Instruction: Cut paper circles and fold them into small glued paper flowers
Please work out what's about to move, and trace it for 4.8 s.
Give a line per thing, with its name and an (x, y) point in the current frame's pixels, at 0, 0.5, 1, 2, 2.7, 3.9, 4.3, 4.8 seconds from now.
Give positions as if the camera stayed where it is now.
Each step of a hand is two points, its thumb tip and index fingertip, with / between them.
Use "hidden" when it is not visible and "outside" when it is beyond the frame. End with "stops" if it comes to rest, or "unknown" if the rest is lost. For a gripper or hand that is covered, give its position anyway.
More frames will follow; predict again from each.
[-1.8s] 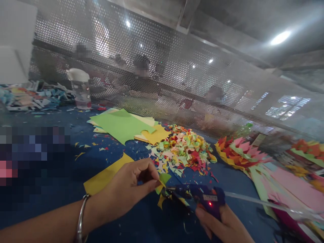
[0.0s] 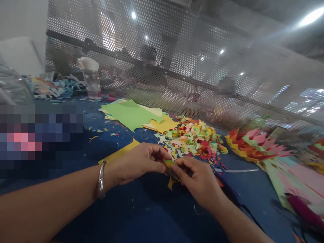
left hand: (170, 172)/(171, 161) (174, 170)/(171, 169) (174, 159)/(169, 165) (171, 158)/(165, 148) (174, 164)/(173, 157) (174, 173)/(173, 162) (171, 168)/(172, 161) (165, 165)/(170, 159)
right hand: (172, 166)/(174, 176) (173, 169)/(172, 178) (174, 166)/(173, 175) (174, 170)/(170, 166) (178, 168)/(173, 170) (180, 170)/(175, 171) (179, 171)/(174, 175) (181, 169)/(178, 177)

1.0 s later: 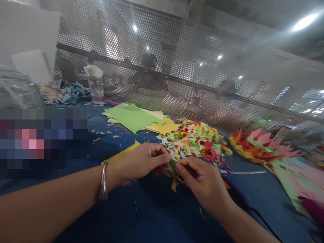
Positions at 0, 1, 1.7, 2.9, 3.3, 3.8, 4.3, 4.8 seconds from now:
dark blue hot glue gun: (227, 181) (227, 181) (227, 181) (227, 181) (227, 181) (227, 181) (227, 181) (222, 177)
left hand: (176, 157)/(172, 164) (173, 156)/(167, 147) (177, 161)/(175, 155) (177, 170)/(175, 160) (174, 165)/(175, 159) (168, 164)/(172, 157) (171, 163)/(169, 153) (166, 159)/(167, 153)
right hand: (177, 165)/(176, 174) (177, 168)/(172, 165) (181, 165)/(175, 169) (183, 168)/(177, 169) (182, 169)/(177, 173) (184, 167)/(181, 175) (185, 168)/(185, 178) (235, 190)/(236, 187)

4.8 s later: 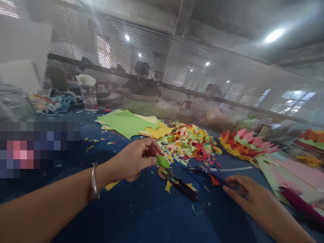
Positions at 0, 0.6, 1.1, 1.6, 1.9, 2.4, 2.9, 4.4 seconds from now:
dark blue hot glue gun: (213, 175) (237, 172) (238, 169) (217, 177) (208, 184) (204, 190) (205, 191) (207, 191)
small green and yellow paper flower: (163, 162) (162, 163) (163, 165) (163, 166) (164, 172) (164, 175) stops
left hand: (159, 161)/(160, 156) (159, 161)/(157, 157) (159, 164)/(158, 159) (159, 164)/(159, 160) (160, 167)/(161, 163) (159, 171)/(161, 166) stops
right hand: (224, 185)/(225, 183) (241, 182)/(241, 187) (242, 171)/(231, 170) (204, 178)/(211, 200) (197, 189)/(202, 204) (192, 196)/(186, 189) (194, 200)/(191, 189) (199, 202)/(195, 189)

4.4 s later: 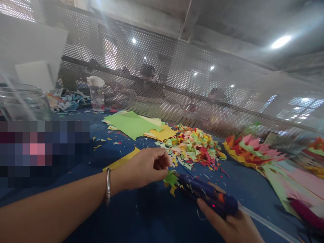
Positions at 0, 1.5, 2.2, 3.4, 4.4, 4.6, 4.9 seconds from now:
dark blue hot glue gun: (213, 197) (215, 176) (222, 181) (222, 181) hidden hidden hidden
small green and yellow paper flower: (171, 178) (176, 164) (172, 163) hidden (157, 170) stops
dark-handled scissors: (185, 188) (185, 188) (185, 188) (183, 178) (188, 177) stops
yellow paper sheet: (122, 160) hidden hidden (124, 171) (148, 170) (137, 177) (143, 166)
left hand: (166, 173)/(168, 169) (169, 164)/(166, 164) (168, 169)/(167, 168) (141, 152)/(138, 153) (153, 166)/(152, 162) (151, 165)/(150, 164) (150, 149)/(153, 151)
right hand: (204, 208)/(200, 194) (223, 180)/(233, 195) (176, 168)/(176, 176) (188, 185)/(190, 190) (190, 173)/(195, 179) stops

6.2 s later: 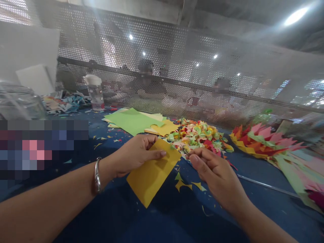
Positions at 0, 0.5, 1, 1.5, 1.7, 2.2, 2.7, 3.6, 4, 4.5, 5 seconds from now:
dark-handled scissors: (195, 154) (202, 154) (194, 162) (192, 161) (197, 153) (194, 152) (185, 156) (185, 158) (185, 158) (184, 160) (185, 161)
yellow paper sheet: (153, 172) (152, 182) (153, 194) (152, 194) (150, 191) (150, 172) (154, 173) (156, 175) (155, 176) (155, 182) (154, 185)
left hand: (170, 156)/(168, 153) (173, 164)/(169, 165) (175, 177)/(170, 180) (175, 178)/(172, 180) (175, 176)/(173, 178) (170, 150)/(168, 150) (171, 154)/(169, 154) (173, 157)/(169, 157) (174, 158)/(169, 158) (173, 160)/(170, 163) (174, 162)/(171, 165)
right hand: (190, 155)/(189, 163) (192, 154)/(194, 164) (183, 162)/(186, 169) (182, 161)/(186, 169) (187, 155)/(193, 163) (187, 152)/(189, 156) (185, 159)/(187, 169) (185, 161)/(192, 175) (184, 162)/(197, 176) (183, 163)/(198, 178) (183, 165)/(197, 180)

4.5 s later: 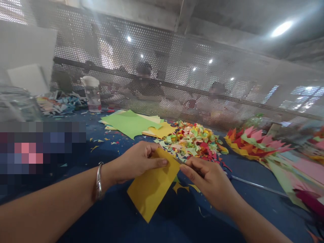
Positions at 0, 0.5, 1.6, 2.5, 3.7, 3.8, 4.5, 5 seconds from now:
dark-handled scissors: (182, 163) (182, 163) (182, 164) (181, 166) (182, 169) stops
yellow paper sheet: (153, 184) (153, 187) (153, 195) (153, 199) (154, 203) (153, 203) (153, 205) (153, 206)
left hand: (171, 163)/(168, 165) (172, 165)/(169, 167) (175, 169)/(174, 173) (176, 172)/(174, 177) (180, 177)/(175, 183) (180, 178)/(175, 183) (179, 180)/(176, 185) (178, 182)/(175, 187)
right hand: (181, 165)/(196, 179) (181, 167)/(195, 182) (180, 168)/(193, 182) (179, 169)/(192, 184) (177, 172)/(190, 187) (178, 172)/(190, 187) (177, 171)/(190, 186) (176, 173)/(192, 187)

